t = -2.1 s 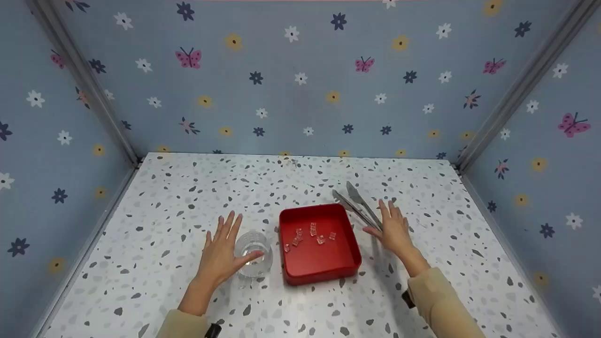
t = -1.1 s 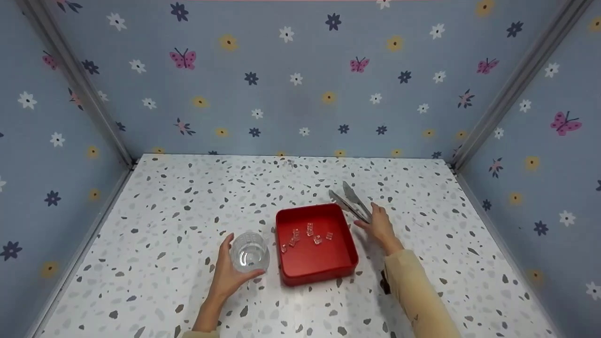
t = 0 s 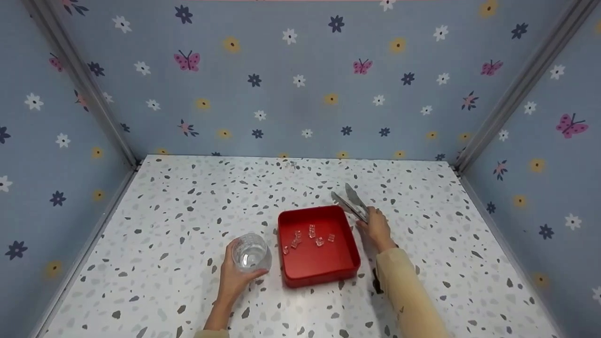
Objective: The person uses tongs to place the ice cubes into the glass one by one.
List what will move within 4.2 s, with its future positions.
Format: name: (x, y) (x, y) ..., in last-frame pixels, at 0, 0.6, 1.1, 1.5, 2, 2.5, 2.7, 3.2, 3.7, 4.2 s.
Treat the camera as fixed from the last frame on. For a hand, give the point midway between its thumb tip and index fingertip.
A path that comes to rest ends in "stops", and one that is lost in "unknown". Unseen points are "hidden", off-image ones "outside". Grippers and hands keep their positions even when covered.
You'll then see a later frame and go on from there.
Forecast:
clear drinking glass: (252, 254) (252, 253) (256, 259) (260, 266) (263, 274) (266, 283) stops
metal tongs: (366, 216) (366, 217) (371, 214) (374, 214) (371, 223) (365, 232) (364, 235) (360, 240) (358, 243) (359, 245)
left hand: (247, 249) (249, 248) (253, 253) (257, 260) (261, 269) (263, 277) stops
right hand: (355, 211) (357, 211) (362, 208) (365, 207) (362, 216) (357, 226) (355, 228) (352, 235) (350, 239) (351, 241)

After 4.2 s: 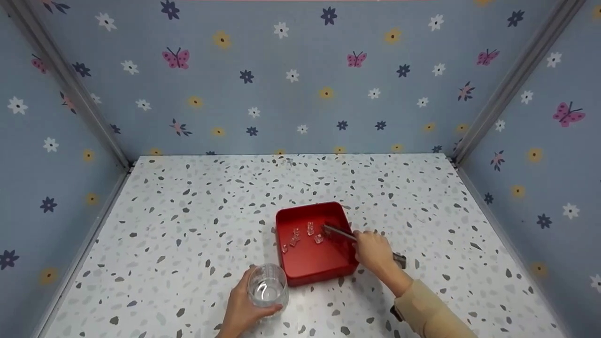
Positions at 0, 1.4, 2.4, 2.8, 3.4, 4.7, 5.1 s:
metal tongs: (358, 241) (364, 245) (347, 260) (335, 269) (317, 277) (312, 277) (319, 270)
right hand: (349, 238) (353, 240) (334, 254) (321, 262) (305, 272) (299, 272) (306, 265)

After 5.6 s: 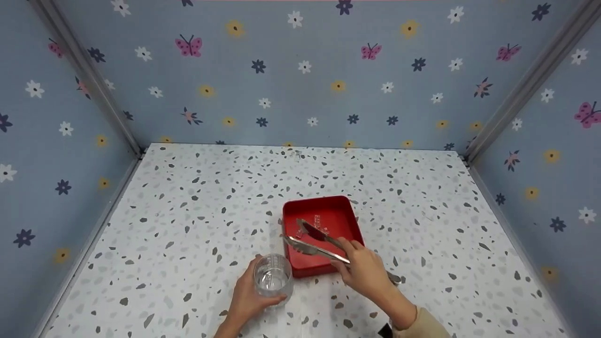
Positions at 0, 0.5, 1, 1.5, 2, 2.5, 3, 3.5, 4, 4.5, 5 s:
metal tongs: (338, 254) (349, 247) (350, 245) (350, 244) (350, 244) (351, 245) (352, 246) (354, 248) (354, 248) (351, 251) (341, 259)
right hand: (326, 248) (340, 240) (343, 239) (343, 240) (343, 240) (345, 241) (345, 244) (344, 242) (344, 243) (338, 245) (326, 253)

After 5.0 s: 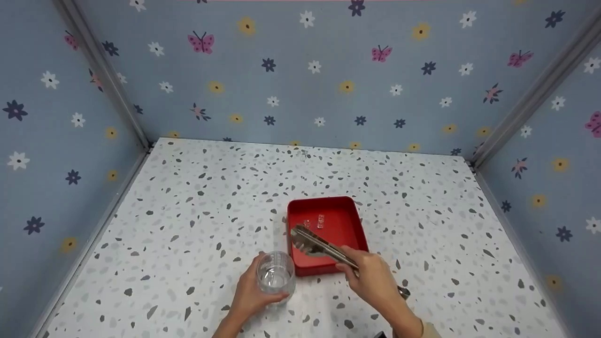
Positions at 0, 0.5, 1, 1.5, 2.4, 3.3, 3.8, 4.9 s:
metal tongs: (345, 259) (331, 269) (325, 274) (324, 274) (341, 261) (353, 247) (354, 244) (350, 239)
right hand: (330, 252) (317, 263) (311, 269) (311, 271) (328, 255) (343, 241) (346, 237) (342, 232)

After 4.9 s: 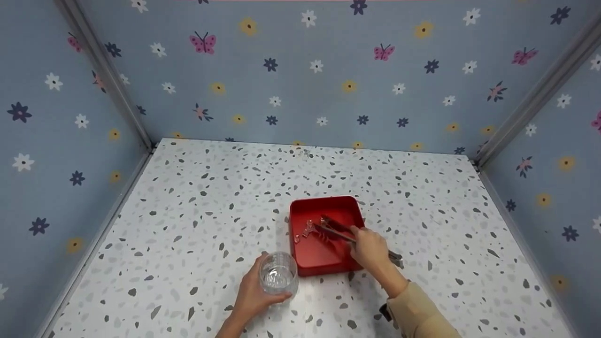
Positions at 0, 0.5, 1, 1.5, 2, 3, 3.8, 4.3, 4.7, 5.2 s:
metal tongs: (353, 238) (354, 239) (354, 240) (356, 241) (359, 241) (359, 247) (342, 267) (333, 274) stops
right hand: (345, 232) (345, 233) (344, 235) (346, 236) (347, 235) (344, 241) (326, 259) (318, 269) stops

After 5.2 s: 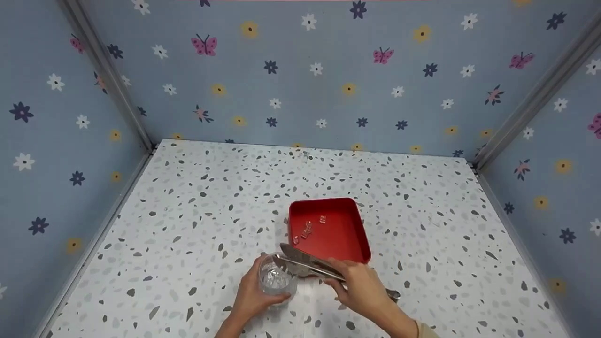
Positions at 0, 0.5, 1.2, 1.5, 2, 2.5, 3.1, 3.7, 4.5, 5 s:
metal tongs: (333, 272) (342, 263) (352, 248) (354, 243) (354, 235) (350, 232) (347, 233) (349, 232) (350, 233) (357, 234)
right hand: (318, 268) (326, 257) (338, 243) (342, 237) (344, 230) (342, 228) (338, 228) (340, 228) stops

